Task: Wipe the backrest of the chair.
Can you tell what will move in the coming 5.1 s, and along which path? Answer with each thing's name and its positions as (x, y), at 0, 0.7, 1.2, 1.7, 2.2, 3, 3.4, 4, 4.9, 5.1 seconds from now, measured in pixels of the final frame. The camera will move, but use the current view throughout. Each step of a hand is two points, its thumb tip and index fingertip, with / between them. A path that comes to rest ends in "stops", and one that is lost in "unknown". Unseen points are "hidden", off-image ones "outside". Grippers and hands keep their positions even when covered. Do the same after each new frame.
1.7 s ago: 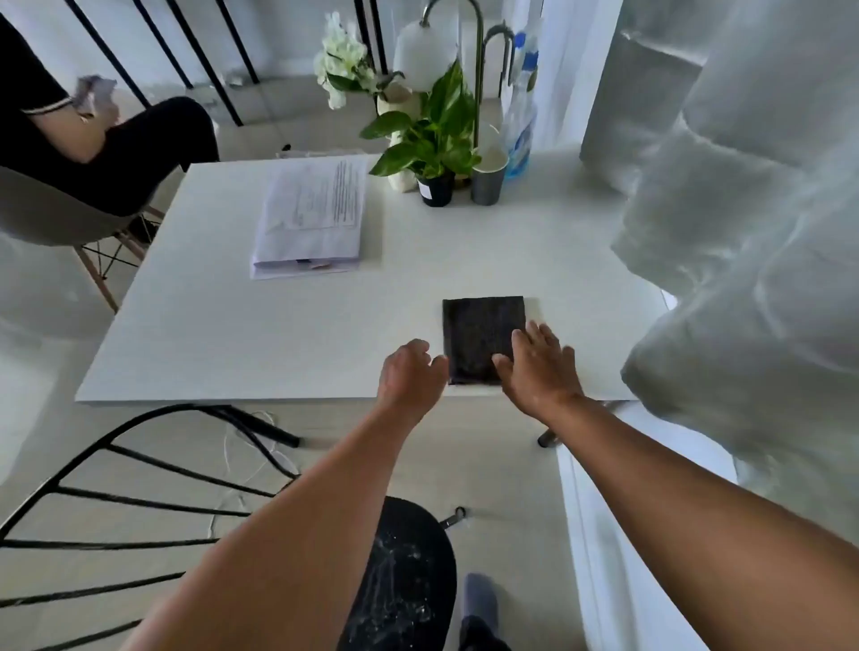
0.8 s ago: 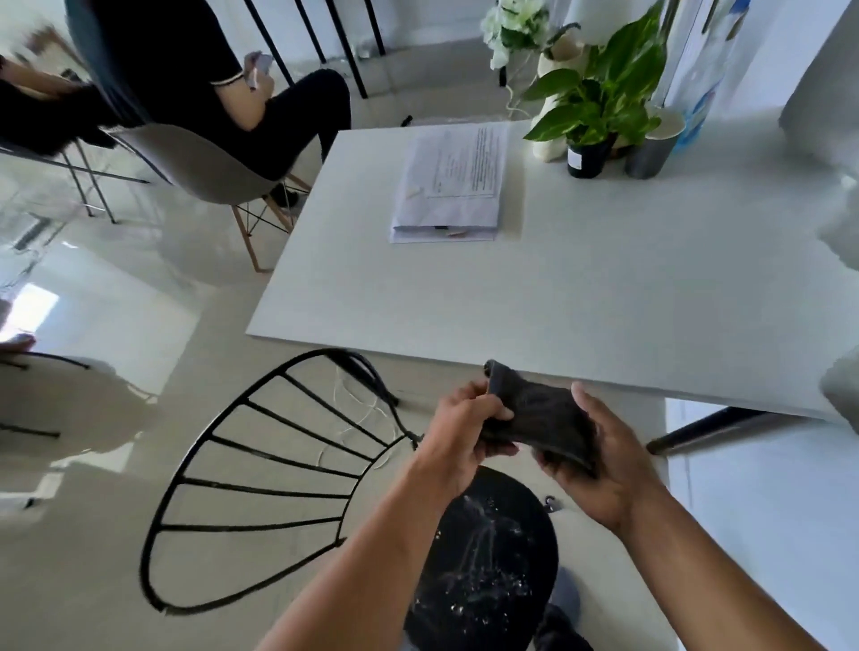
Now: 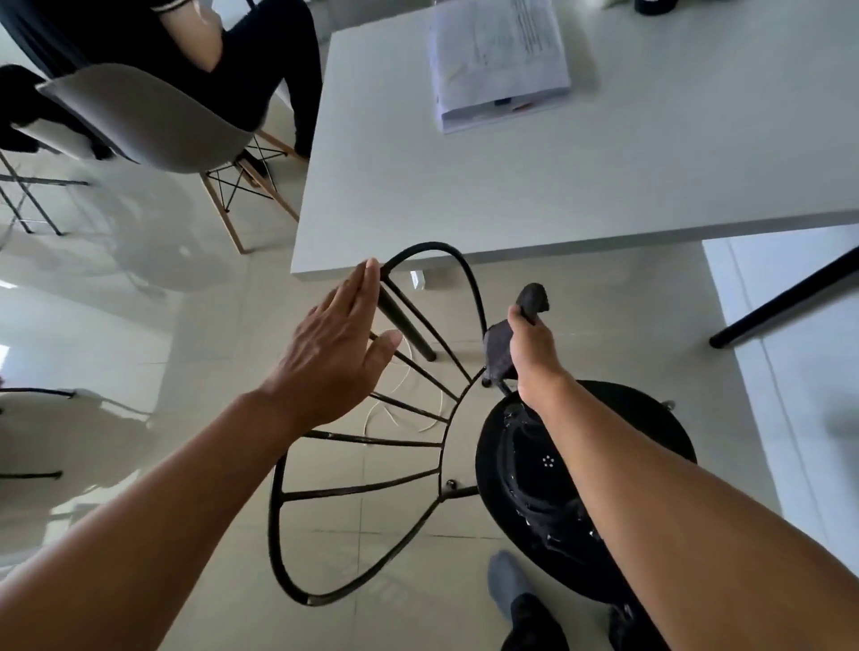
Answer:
dark grey rag: (510, 338) (431, 272) (491, 382) (455, 261) (479, 384) (483, 276) (487, 340) (470, 304) (471, 379) (453, 364)
left hand: (393, 329)/(369, 256) (374, 358)/(372, 261) (371, 356)/(372, 261) (374, 353)/(367, 261) (358, 346)/(364, 262) (363, 346)/(369, 261) (362, 347)/(372, 261) (353, 337)/(364, 266) (348, 368)/(348, 282) (344, 367)/(347, 284)
right hand: (508, 309)/(501, 317) (416, 296)/(430, 250) (489, 360)/(481, 370) (424, 287)/(428, 255) (458, 396)/(461, 391) (449, 291)/(455, 252) (475, 349)/(477, 344) (445, 310)/(446, 289) (462, 374)/(462, 370) (445, 362)/(444, 355)

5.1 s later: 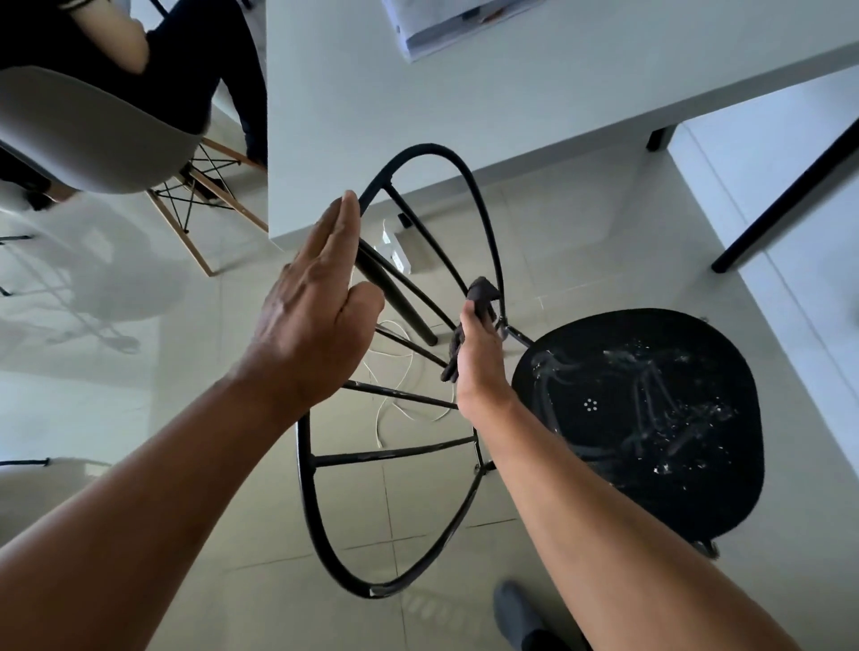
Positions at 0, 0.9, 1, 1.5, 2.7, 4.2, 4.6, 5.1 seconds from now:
dark grey rag: (475, 306) (394, 280) (433, 317) (421, 338) (441, 359) (482, 403) (477, 380) (459, 386)
left hand: (363, 287)/(348, 191) (341, 331)/(326, 232) (337, 333)/(328, 239) (326, 347)/(316, 252) (349, 332)/(318, 239) (341, 331)/(314, 233) (346, 325)/(311, 235) (338, 329)/(314, 240)
right hand: (466, 303)/(461, 302) (382, 312)/(393, 258) (415, 336)/(429, 293) (417, 368)/(409, 319) (441, 379)/(434, 361) (484, 397)/(483, 402) (483, 392)/(477, 374) (458, 383)/(447, 365)

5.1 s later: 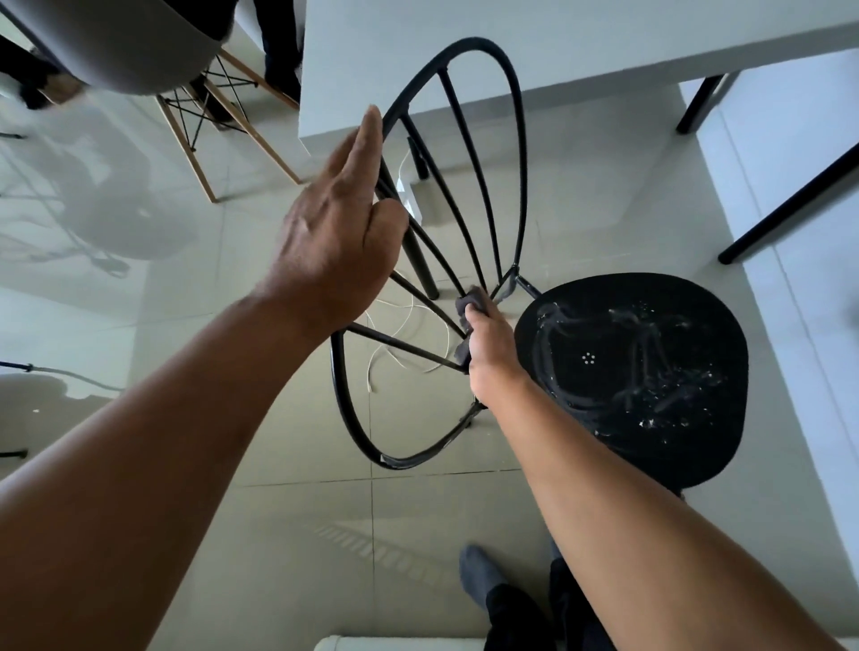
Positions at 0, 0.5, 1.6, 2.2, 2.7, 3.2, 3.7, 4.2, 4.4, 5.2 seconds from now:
dark grey rag: (470, 314) (510, 341) (507, 328) (405, 324) (417, 341) (508, 374) (407, 465) (422, 458) (385, 451) (450, 430)
left hand: (383, 198)/(367, 105) (382, 258)/(348, 152) (370, 266)/(346, 166) (367, 225)/(352, 167) (381, 270)/(342, 165) (382, 281)/(339, 164) (373, 275)/(335, 169) (369, 289)/(336, 192) (359, 275)/(339, 189) (340, 260)/(335, 202)
right hand: (470, 310)/(461, 293) (551, 292)/(527, 300) (477, 313)/(469, 324) (386, 374)/(396, 313) (394, 380)/(400, 317) (491, 387)/(485, 403) (375, 523)/(379, 444) (399, 483)/(387, 433) (364, 480)/(338, 476) (470, 394)/(439, 426)

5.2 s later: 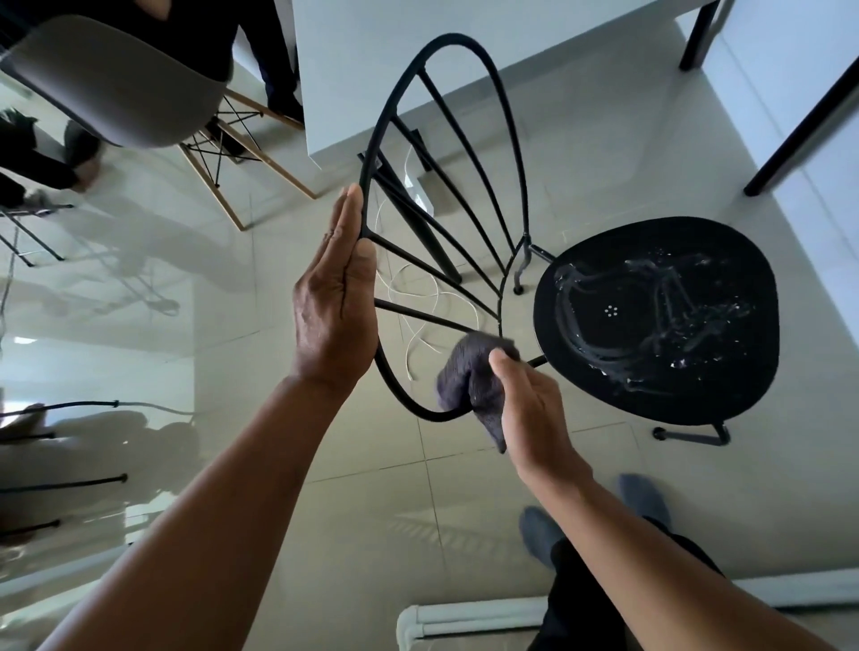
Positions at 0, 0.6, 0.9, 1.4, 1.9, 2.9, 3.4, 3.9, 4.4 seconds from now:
dark grey rag: (476, 381) (465, 343) (518, 326) (511, 356) (487, 303) (420, 242) (391, 110) (495, 173) (449, 55)
left hand: (359, 249)/(348, 201) (380, 268)/(344, 194) (386, 274)/(344, 200) (380, 276)/(342, 199) (383, 274)/(342, 203) (362, 213)/(360, 164) (363, 137)/(375, 104) (407, 124)/(379, 70) (430, 123)/(408, 32)
right hand: (489, 348)/(467, 379) (471, 335)/(463, 357) (525, 303)/(515, 324) (511, 342)/(504, 365) (489, 273)/(476, 287) (430, 229)/(398, 239) (394, 117)/(364, 126) (527, 122)/(505, 125) (461, 60)/(449, 56)

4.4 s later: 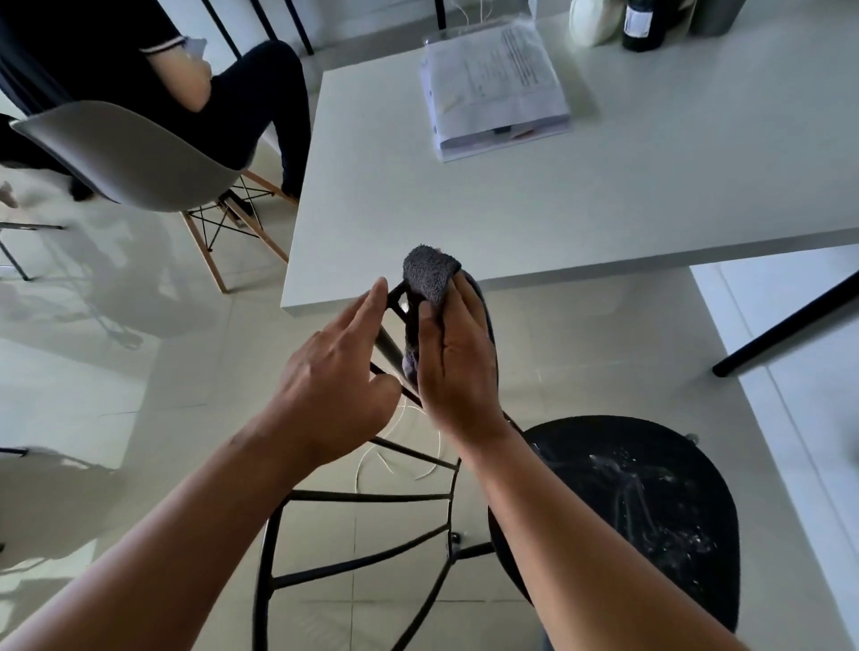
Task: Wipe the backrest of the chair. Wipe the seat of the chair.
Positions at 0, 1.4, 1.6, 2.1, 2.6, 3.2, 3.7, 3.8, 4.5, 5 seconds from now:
dark grey rag: (427, 289) (471, 467) (465, 483) (454, 511) (451, 549) (400, 627) (446, 570) (449, 569) (526, 580) (538, 593)
left hand: (387, 375)/(385, 272) (378, 353)/(375, 295) (360, 365)/(358, 310) (343, 464)/(297, 367) (327, 556)/(257, 466) (312, 608)/(237, 546) (303, 632)/(222, 594) (310, 644)/(217, 620) (469, 585)/(509, 578) (508, 596)/(491, 574)
right hand: (436, 304)/(429, 281) (472, 471)/(468, 459) (457, 495)/(455, 485) (452, 505)/(447, 505) (450, 539)/(444, 545) (403, 642)/(388, 648) (452, 569)/(462, 571) (459, 570)/(468, 577) (531, 556)/(498, 548) (549, 553)/(529, 550)

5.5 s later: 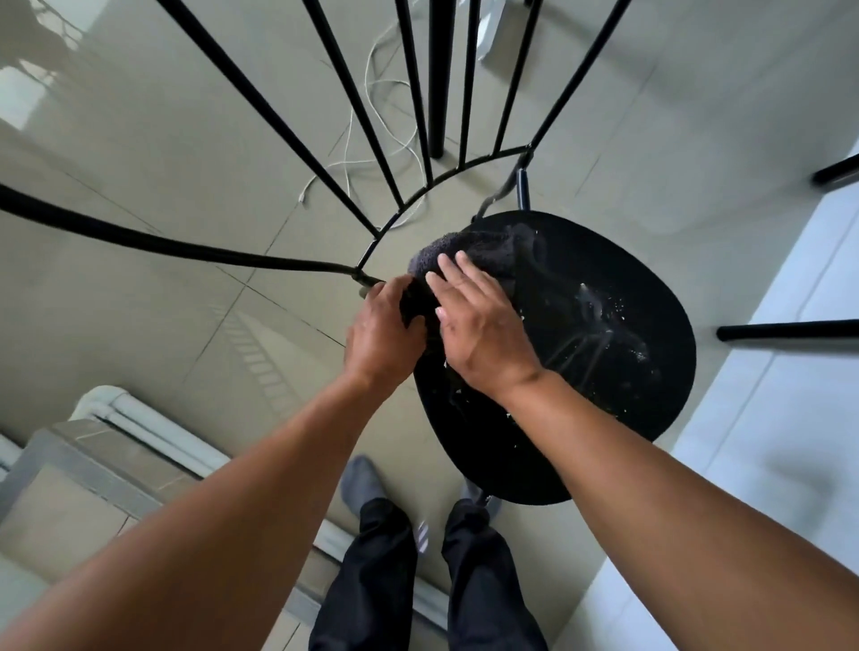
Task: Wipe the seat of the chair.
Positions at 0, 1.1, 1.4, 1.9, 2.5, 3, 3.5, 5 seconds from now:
dark grey rag: (467, 268) (527, 268) (526, 252) (583, 293) (609, 311) (572, 287) (528, 262) (481, 413)
left hand: (420, 316)/(412, 275) (452, 320)/(442, 258) (461, 320)/(445, 257) (492, 318)/(489, 255) (495, 319)/(486, 256) (496, 318)/(490, 257) (440, 264)/(467, 228) (419, 314)/(438, 294)
right hand: (448, 313)/(439, 275) (484, 289)/(490, 225) (502, 257)/(522, 193) (556, 293)/(610, 249) (584, 310)/(638, 276) (540, 284)/(585, 241) (491, 270)/(521, 210) (455, 418)/(477, 365)

